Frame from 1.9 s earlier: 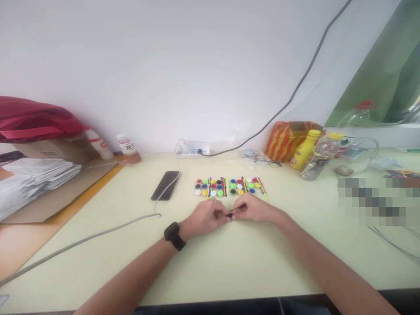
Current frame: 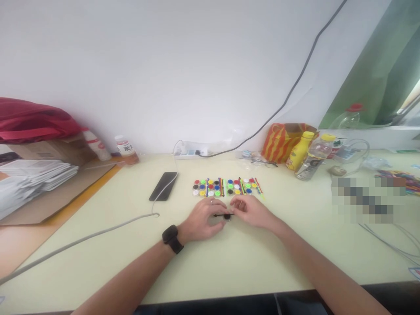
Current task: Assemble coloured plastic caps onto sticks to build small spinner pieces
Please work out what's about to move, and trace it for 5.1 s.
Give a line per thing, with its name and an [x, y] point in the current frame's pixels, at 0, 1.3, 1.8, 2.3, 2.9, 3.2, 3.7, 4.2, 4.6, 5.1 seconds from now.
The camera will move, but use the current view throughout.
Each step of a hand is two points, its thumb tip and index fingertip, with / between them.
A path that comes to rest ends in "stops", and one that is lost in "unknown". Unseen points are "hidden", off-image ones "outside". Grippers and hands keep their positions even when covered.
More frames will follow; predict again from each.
left hand: [223, 221]/[231, 215] [213, 195]/[217, 193] [213, 196]/[217, 195] [213, 198]/[217, 197] [215, 199]/[219, 199] [215, 200]/[219, 199] [219, 205]/[222, 204] [225, 217]/[230, 216] [227, 218]/[226, 219] [217, 209]/[221, 201]
right hand: [230, 210]/[231, 209] [253, 182]/[254, 187] [238, 202]/[237, 205] [235, 206]/[233, 209] [232, 215]/[226, 216] [231, 216]/[226, 217] [231, 216]/[227, 219] [229, 217]/[227, 217] [228, 217]/[226, 217] [235, 206]/[235, 206]

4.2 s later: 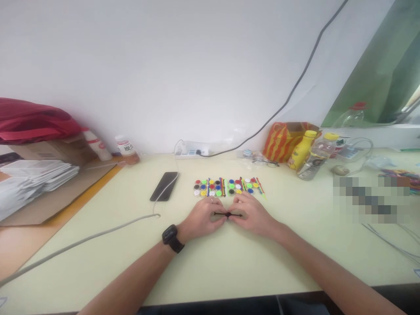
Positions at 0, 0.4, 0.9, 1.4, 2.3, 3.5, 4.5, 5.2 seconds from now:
blue plastic stick: hidden hidden hidden hidden hidden [260, 184] [262, 187] [267, 190]
left hand: [227, 218]/[232, 216] [229, 218]/[228, 219] [219, 209]/[223, 202] [217, 201]/[221, 199] stops
right hand: [231, 217]/[229, 217] [230, 218]/[228, 217] [237, 206]/[237, 206] [250, 192]/[253, 201] [264, 194]/[266, 196] [266, 193]/[266, 194] [273, 188]/[269, 188] [275, 189]/[273, 192]

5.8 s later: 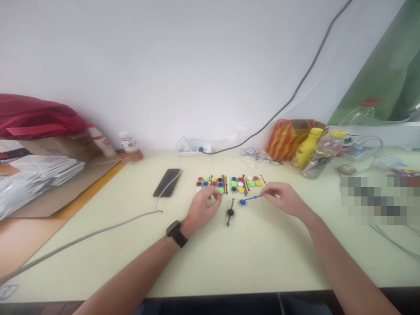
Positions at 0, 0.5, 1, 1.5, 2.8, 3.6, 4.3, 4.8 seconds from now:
black plastic cap: [230, 212] [230, 212] [230, 212] [234, 213] [284, 188] stops
black plastic stick: [230, 212] [230, 212] [230, 212] [232, 214] [285, 187] stops
blue plastic cap: [242, 202] [230, 201] [231, 203] [228, 207] [229, 210] [230, 209] [230, 210] [230, 221]
blue plastic stick: [254, 197] [244, 199] [235, 199] [227, 199] [229, 205] [227, 208] [227, 210] [230, 221]
left hand: [219, 198]/[222, 198] [221, 198]/[224, 197] [229, 209]/[235, 202] [227, 205]/[229, 207] [227, 206]/[229, 205] [227, 210]/[229, 212] [226, 211]/[227, 212] [220, 195]/[224, 195]
right hand: [265, 195]/[261, 198] [254, 198]/[248, 199] [257, 191]/[250, 193] [237, 216]/[232, 216] [239, 206]/[240, 208] [233, 206]/[237, 206] [235, 206]/[238, 207] [248, 192]/[261, 212]

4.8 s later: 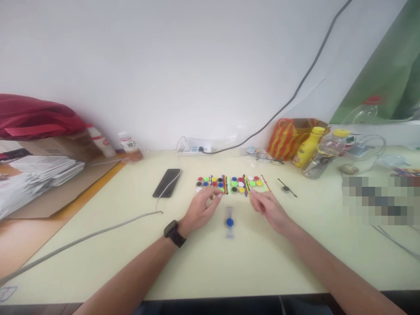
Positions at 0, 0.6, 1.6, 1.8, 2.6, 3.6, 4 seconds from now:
blue plastic cap: [230, 222] [229, 222] [229, 213] stops
blue plastic stick: [230, 222] [228, 221] [230, 213] stops
left hand: [220, 196]/[224, 195] [222, 198]/[226, 198] [231, 216]/[230, 216] [231, 218]/[228, 215] [223, 202]/[226, 195] [221, 196]/[224, 195] [221, 196]/[223, 195]
right hand: [248, 193]/[262, 213] [233, 222]/[229, 219] [232, 215]/[231, 215] [231, 216]/[231, 215] [255, 187]/[264, 206] [267, 188]/[265, 189] [268, 185]/[268, 187]

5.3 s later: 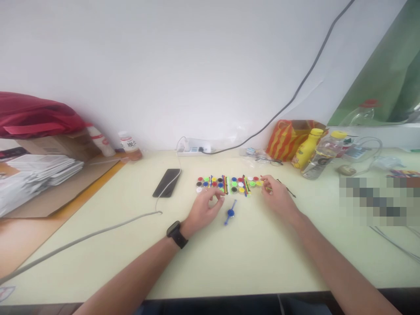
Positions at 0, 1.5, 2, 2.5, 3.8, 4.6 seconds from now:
blue plastic cap: [231, 213] [249, 229] [279, 215] hidden [288, 196] [288, 196]
blue plastic stick: [230, 213] [246, 226] [280, 213] [288, 193] stops
green plastic cap: [253, 184] [232, 211] [232, 211] [231, 210] [230, 205] [230, 203]
green plastic stick: [265, 185] [248, 215] [281, 204] [275, 180] [227, 205] [230, 206]
left hand: [223, 199]/[225, 197] [232, 213]/[237, 211] [231, 214]/[235, 211] [233, 214]/[232, 212] [232, 208]/[234, 204] [229, 203]/[230, 198]
right hand: [264, 189]/[260, 182] [248, 227]/[251, 230] [284, 218]/[287, 218] [276, 182]/[271, 185] [237, 207]/[236, 205] [242, 201]/[237, 203]

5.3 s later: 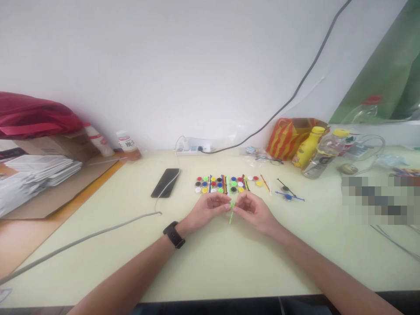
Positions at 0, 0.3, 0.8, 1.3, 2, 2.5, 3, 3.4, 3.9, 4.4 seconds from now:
right hand: [234, 208]/[239, 208] [238, 206]/[236, 196] [243, 202]/[245, 220] [236, 207]/[243, 209] [242, 209]/[237, 200] [237, 209]/[239, 209] [240, 202]/[239, 198] [239, 205]/[238, 204] [238, 206]/[238, 185] [240, 203]/[245, 208]

